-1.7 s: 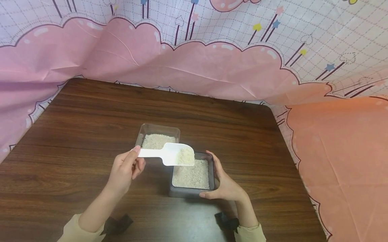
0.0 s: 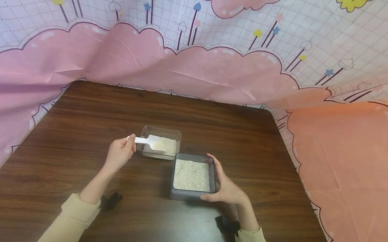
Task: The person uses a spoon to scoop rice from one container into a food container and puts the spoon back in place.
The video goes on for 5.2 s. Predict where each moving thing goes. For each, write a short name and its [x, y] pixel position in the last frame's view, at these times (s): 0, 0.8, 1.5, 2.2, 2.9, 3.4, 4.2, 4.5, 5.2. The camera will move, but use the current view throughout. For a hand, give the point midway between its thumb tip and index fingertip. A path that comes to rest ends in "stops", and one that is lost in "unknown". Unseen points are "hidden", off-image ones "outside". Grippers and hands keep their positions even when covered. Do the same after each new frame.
white plastic scoop: [150, 142] [142, 133] [177, 159] [186, 167] [188, 171] [187, 170] [179, 162] [174, 157] [141, 138]
left hand: [138, 143] [132, 141] [159, 156] [176, 165] [176, 169] [174, 168] [157, 163] [150, 160] [121, 146]

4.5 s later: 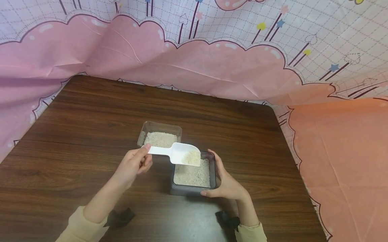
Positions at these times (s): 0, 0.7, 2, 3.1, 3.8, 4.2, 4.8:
white plastic scoop: [175, 153] [142, 133] [137, 132] [178, 162] [182, 164] stops
left hand: [151, 155] [121, 142] [128, 140] [164, 162] [175, 161] [176, 164] [172, 161]

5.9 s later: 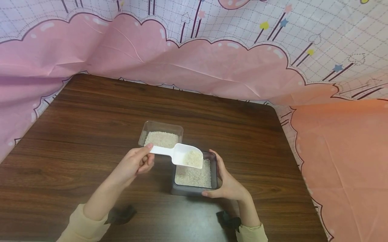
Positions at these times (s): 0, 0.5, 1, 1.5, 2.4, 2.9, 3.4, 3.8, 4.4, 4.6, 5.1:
white plastic scoop: [176, 153] [162, 142] [142, 127] [143, 129] [149, 132] [155, 133] [176, 151] [184, 162] [186, 166] stops
left hand: [154, 154] [135, 146] [122, 132] [130, 131] [139, 135] [137, 135] [159, 150] [178, 161] [177, 166] stops

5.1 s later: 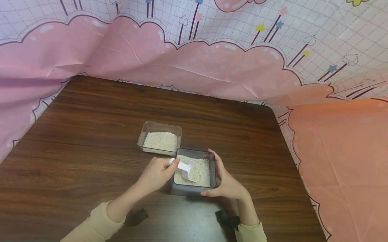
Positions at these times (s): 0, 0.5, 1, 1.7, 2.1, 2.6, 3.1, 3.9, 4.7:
white plastic scoop: [185, 167] [185, 166] [184, 164] [177, 156] [153, 136] [137, 131] [138, 132] [144, 125] [177, 156]
left hand: [175, 167] [173, 165] [167, 163] [152, 159] [128, 145] [120, 138] [129, 134] [130, 134] [163, 153]

